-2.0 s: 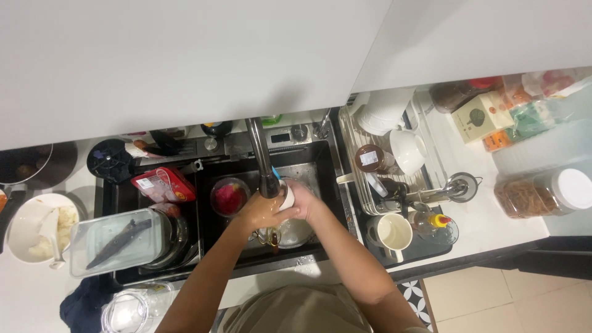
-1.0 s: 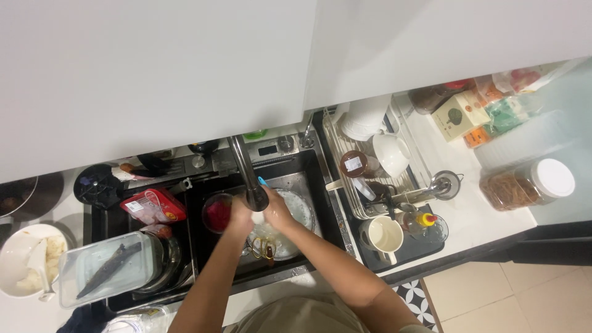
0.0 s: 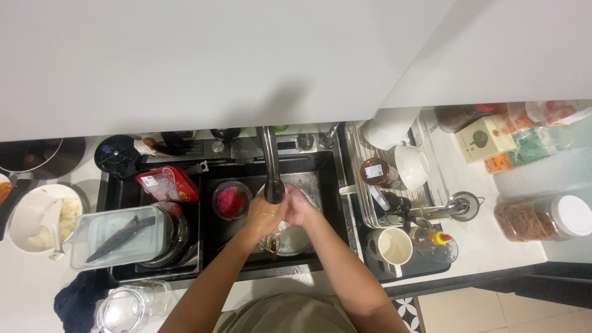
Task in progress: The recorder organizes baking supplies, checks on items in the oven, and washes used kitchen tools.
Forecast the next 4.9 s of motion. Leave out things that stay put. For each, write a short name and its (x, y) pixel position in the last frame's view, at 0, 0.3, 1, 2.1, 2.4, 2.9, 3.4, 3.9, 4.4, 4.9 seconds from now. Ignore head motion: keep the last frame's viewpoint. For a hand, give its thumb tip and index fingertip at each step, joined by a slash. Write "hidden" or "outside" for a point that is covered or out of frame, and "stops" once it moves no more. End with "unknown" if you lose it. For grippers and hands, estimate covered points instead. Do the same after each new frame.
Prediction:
small white bowl: hidden hidden (323, 187) (428, 177) (411, 183) stops
gold-handled scissors: (271, 243) (271, 243) (271, 243) (287, 220) (276, 215) (286, 219) (291, 218) (285, 225) (281, 234) (283, 241)
pink dishcloth: (230, 202) (230, 202) (230, 202) (230, 202) (230, 202) (230, 202) (237, 201) (253, 204) (246, 205) (267, 237)
left hand: (291, 201)/(285, 199) (267, 182)/(276, 187) (274, 206)/(276, 209) (283, 228)/(275, 210) (278, 238)/(267, 215) (261, 211)/(262, 209) (239, 205)/(235, 206) (253, 196)/(260, 197) (251, 204)/(250, 196) (278, 231)/(278, 224)
right hand: (282, 182)/(270, 188) (270, 193)/(273, 189) (305, 208)/(320, 172) (423, 184)/(439, 170) (358, 219)/(360, 220) (292, 214)/(292, 214) (288, 226)/(287, 224) (280, 231)/(282, 231) (276, 243)/(277, 242) (277, 248)/(277, 247)

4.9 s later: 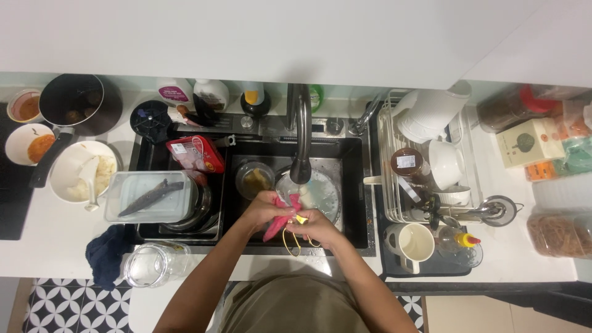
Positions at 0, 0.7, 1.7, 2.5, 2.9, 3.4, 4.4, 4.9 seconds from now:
gold-handled scissors: (295, 222) (301, 216) (286, 194) (308, 196) (307, 194) (311, 183) (304, 197) (303, 218)
pink dishcloth: (280, 215) (249, 181) (257, 180) (255, 164) (253, 174) (255, 181) (259, 198) (259, 198)
left hand: (291, 210)/(292, 204) (284, 183)/(280, 181) (264, 181)/(263, 179) (253, 169)/(251, 161) (255, 159)/(252, 160) (309, 195)/(302, 189) (287, 207)/(288, 194) (301, 222)/(298, 211)
right hand: (288, 226)/(288, 226) (294, 220)/(296, 220) (286, 182)/(284, 179) (313, 185)/(302, 183) (314, 185)/(303, 183) (313, 184)/(290, 179) (298, 195)/(302, 194) (305, 202)/(306, 205)

